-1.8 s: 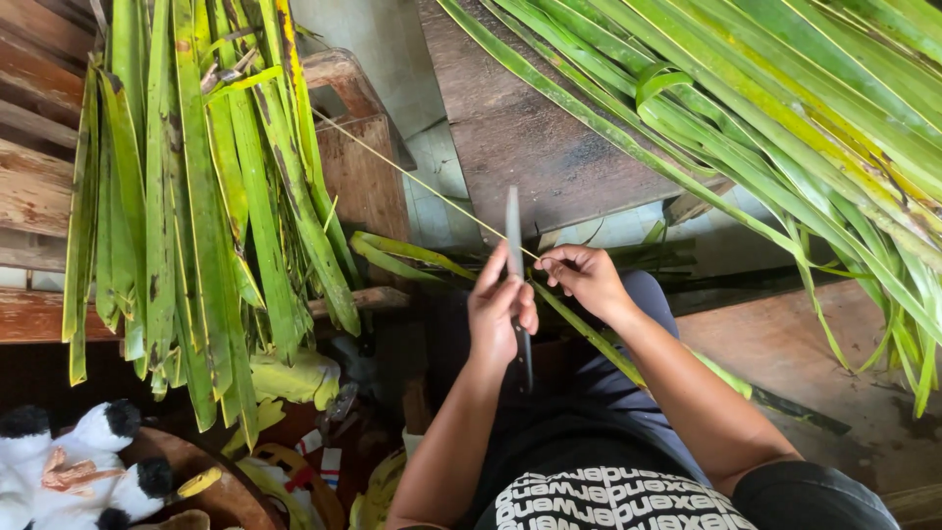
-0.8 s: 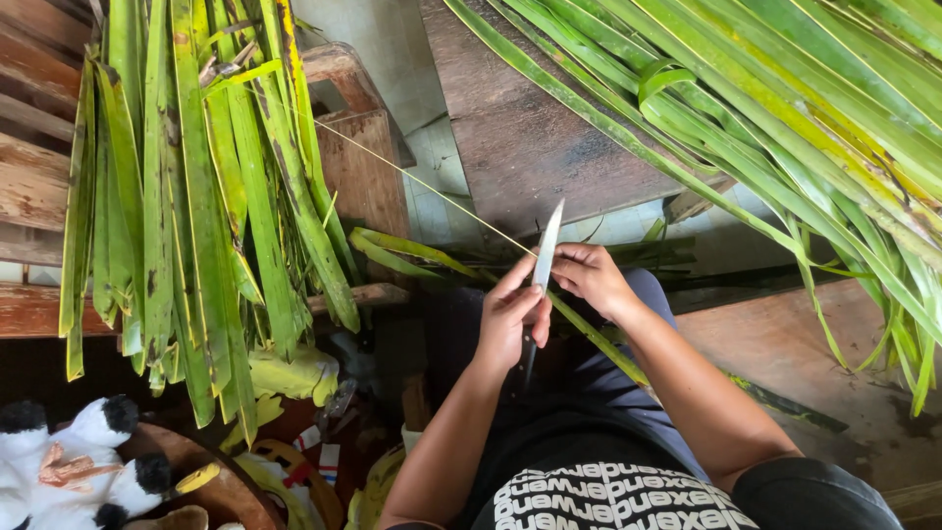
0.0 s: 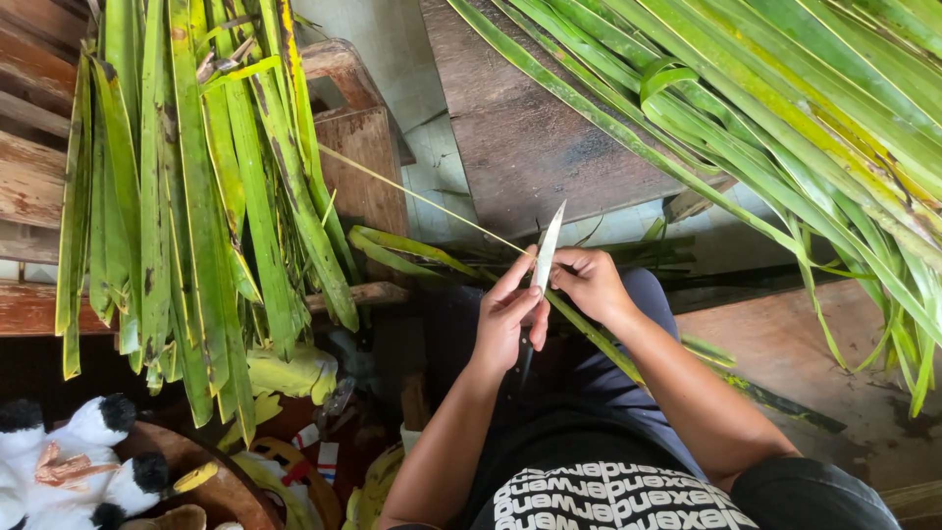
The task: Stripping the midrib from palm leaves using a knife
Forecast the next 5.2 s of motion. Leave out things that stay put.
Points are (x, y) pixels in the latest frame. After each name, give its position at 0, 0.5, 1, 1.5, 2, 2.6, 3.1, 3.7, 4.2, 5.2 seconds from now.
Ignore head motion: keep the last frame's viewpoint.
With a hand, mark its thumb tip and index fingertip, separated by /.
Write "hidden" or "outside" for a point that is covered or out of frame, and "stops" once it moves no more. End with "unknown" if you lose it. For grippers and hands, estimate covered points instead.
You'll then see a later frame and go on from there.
black-handled knife: (537, 294) (517, 285) (501, 283) (543, 296) (515, 283) (521, 286) (541, 295) (520, 286) (545, 301) (540, 300)
thin palm midrib with leaf remnant: (474, 225) (471, 228) (467, 225) (469, 223) (453, 218) (443, 208) (432, 214) (461, 222) (494, 237) (540, 251)
left hand: (538, 292)/(531, 248) (514, 277)/(503, 243) (499, 274)/(476, 237) (543, 291)/(529, 248) (510, 275)/(496, 241) (520, 280)/(506, 239) (541, 291)/(530, 248) (519, 276)/(502, 239) (545, 291)/(522, 248) (536, 285)/(523, 250)
right hand: (550, 273)/(537, 274) (545, 271)/(535, 266) (546, 269)/(538, 264) (552, 273)/(546, 276) (546, 271)/(535, 265) (549, 269)/(539, 263) (554, 273)/(545, 268) (554, 268)/(546, 261) (558, 267)/(546, 262) (561, 259)/(550, 254)

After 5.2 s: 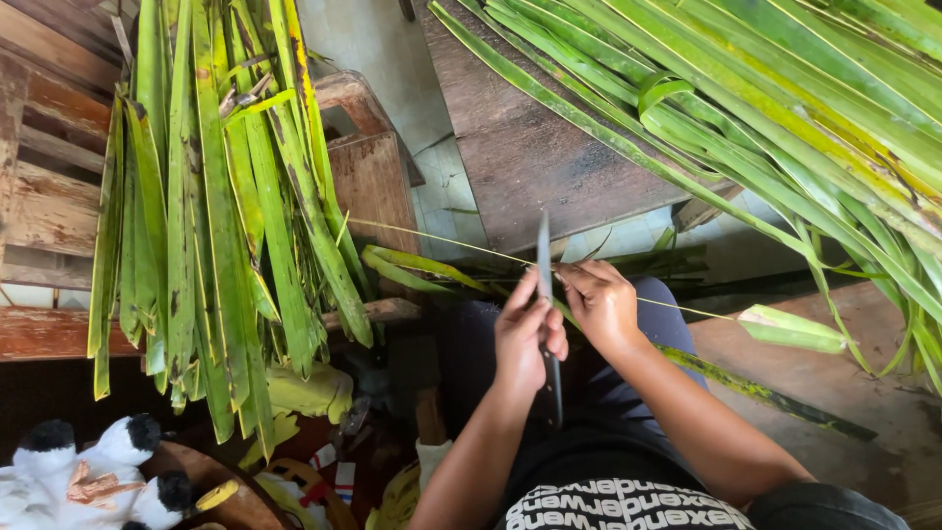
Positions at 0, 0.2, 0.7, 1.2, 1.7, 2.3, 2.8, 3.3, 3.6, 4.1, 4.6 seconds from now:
black-handled knife: (548, 317) (542, 316) (509, 303) (551, 312) (520, 301) (519, 300) (542, 313) (538, 313) (541, 316) (527, 302) (532, 305)
thin palm midrib with leaf remnant: (545, 268) (544, 264) (547, 267) (455, 236) (453, 238) (443, 232) (444, 234) (447, 235) (447, 238) (452, 229) (462, 239)
left hand: (543, 301)/(530, 267) (539, 298)/(527, 265) (497, 277)/(476, 251) (553, 305)/(536, 261) (516, 290)/(500, 258) (515, 291)/(499, 257) (542, 306)/(529, 265) (537, 305)/(526, 268) (541, 307)/(531, 270) (525, 289)/(510, 253) (527, 288)/(510, 258)

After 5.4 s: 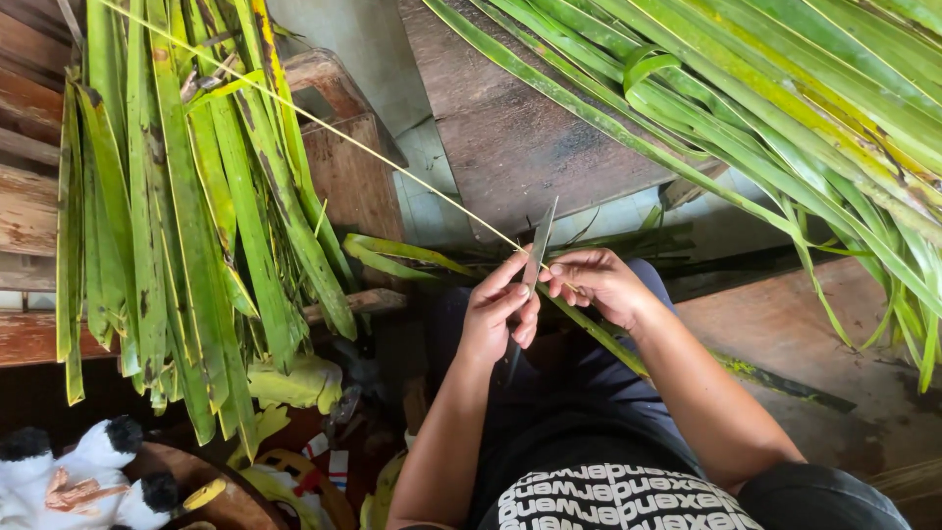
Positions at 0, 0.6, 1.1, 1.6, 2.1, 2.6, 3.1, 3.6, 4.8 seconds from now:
black-handled knife: (528, 290) (530, 288) (533, 290) (535, 295) (535, 293) (547, 301) (527, 290) (511, 283) (506, 287)
thin palm midrib with leaf remnant: (419, 181) (424, 202) (434, 209) (430, 216) (438, 179) (453, 204) (459, 222) (462, 220) (468, 236)
left hand: (525, 290)/(527, 248) (527, 284)/(523, 242) (533, 283)/(521, 242) (533, 286)/(504, 245) (534, 294)/(536, 251) (544, 298)/(545, 252) (525, 284)/(517, 245) (509, 275)/(491, 238) (502, 272)/(486, 244)

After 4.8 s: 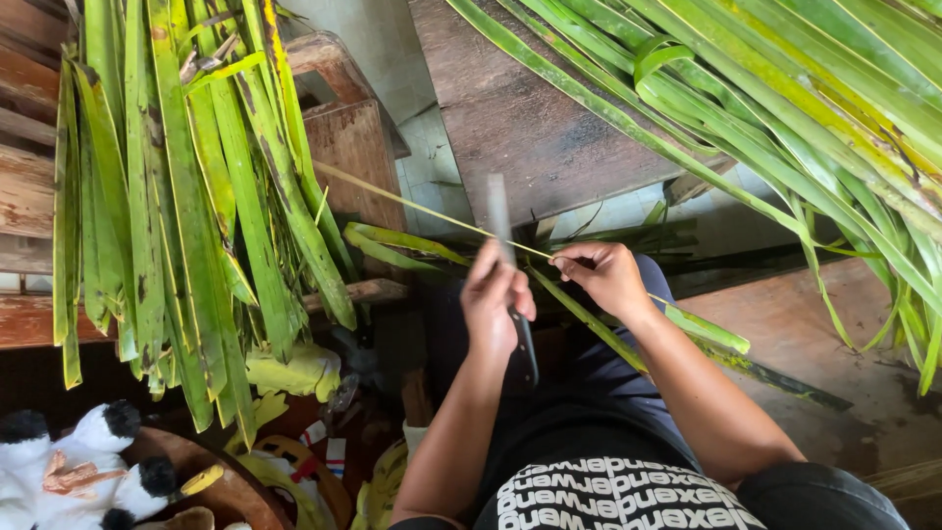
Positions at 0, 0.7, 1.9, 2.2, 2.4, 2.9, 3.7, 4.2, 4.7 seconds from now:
black-handled knife: (509, 280) (529, 286) (535, 289) (526, 286) (546, 294) (545, 296) (507, 279) (510, 279) (546, 291)
thin palm midrib with leaf remnant: (471, 227) (476, 215) (474, 204) (468, 215) (475, 203) (476, 217) (480, 221) (480, 217) (496, 225)
left hand: (506, 264)/(489, 236) (529, 279)/(515, 239) (536, 282)/(525, 240) (526, 279)/(517, 243) (546, 291)/(538, 249) (544, 292)/(534, 250) (502, 268)/(488, 236) (506, 267)/(493, 233) (546, 285)/(535, 245)
right hand: (559, 266)/(552, 258) (560, 266)/(551, 263) (558, 264)/(549, 264) (554, 271)/(545, 265) (559, 272)/(550, 275) (558, 277)/(546, 277) (553, 271)/(544, 267) (558, 270)/(545, 264) (564, 271)/(553, 262)

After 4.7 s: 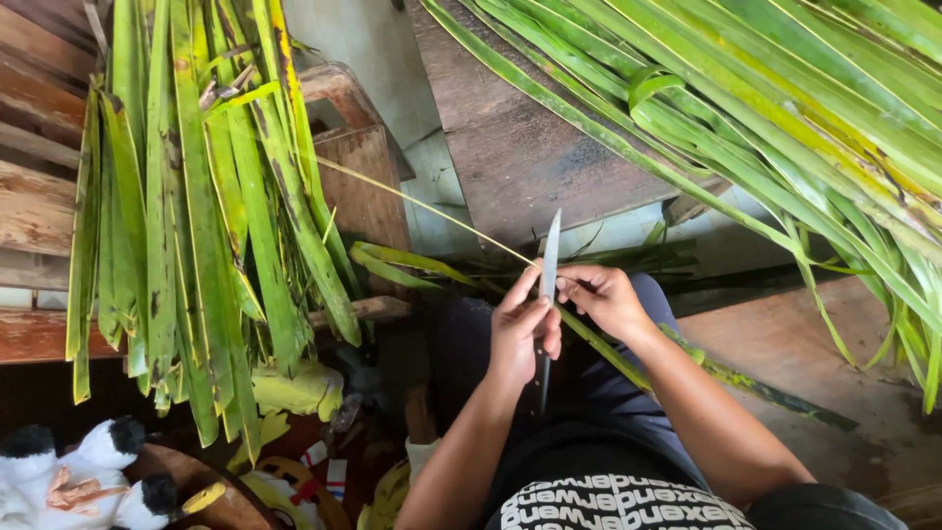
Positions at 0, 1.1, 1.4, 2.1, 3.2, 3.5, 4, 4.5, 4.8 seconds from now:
black-handled knife: (546, 308) (538, 300) (537, 303) (550, 306) (535, 304) (543, 306) (521, 301) (532, 303) (516, 298)
thin palm midrib with leaf remnant: (497, 243) (531, 262) (539, 267) (549, 267) (554, 280) (564, 282) (582, 296) (600, 309) (609, 311)
left hand: (547, 302)/(535, 263) (537, 286)/(526, 254) (540, 290)/(527, 258) (549, 295)/(537, 261) (534, 292)/(522, 258) (544, 296)/(533, 260) (517, 288)/(503, 256) (531, 294)/(516, 259) (513, 286)/(497, 254)

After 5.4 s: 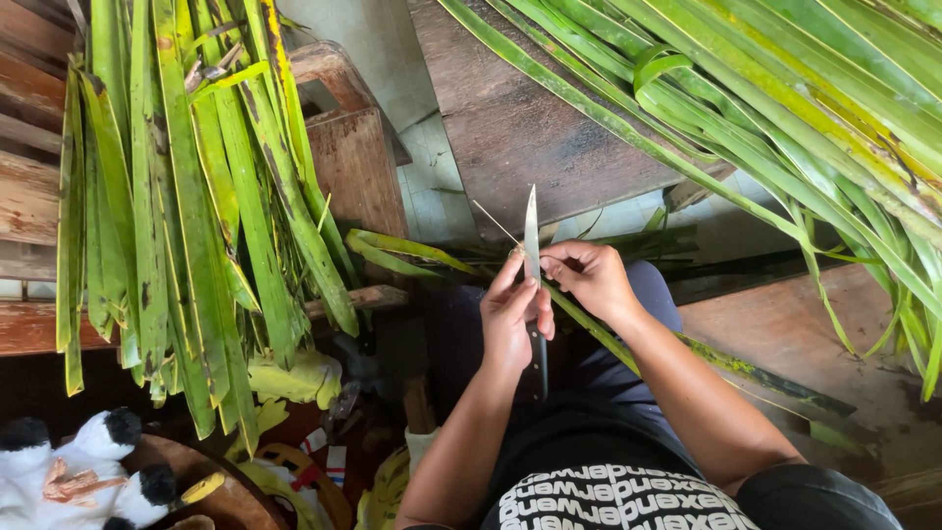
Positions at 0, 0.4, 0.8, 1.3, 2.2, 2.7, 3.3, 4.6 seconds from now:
black-handled knife: (534, 291) (524, 283) (530, 288) (539, 289) (517, 282) (542, 297) (505, 291) (546, 294)
thin palm midrib with leaf remnant: (659, 342) (685, 340) (689, 333) (690, 331) (660, 319) (663, 316) (668, 317) (635, 307)
left hand: (531, 281)/(517, 246) (523, 272)/(507, 238) (530, 278)/(499, 234) (537, 277)/(524, 237) (511, 274)/(492, 238) (540, 282)/(530, 244) (495, 274)/(458, 245) (545, 285)/(518, 241)
right hand: (547, 267)/(540, 259) (551, 266)/(546, 261) (559, 258)/(554, 252) (557, 262)/(549, 258) (563, 263)/(561, 259) (557, 264)/(559, 260) (562, 261)/(565, 261) (555, 265)/(557, 261)

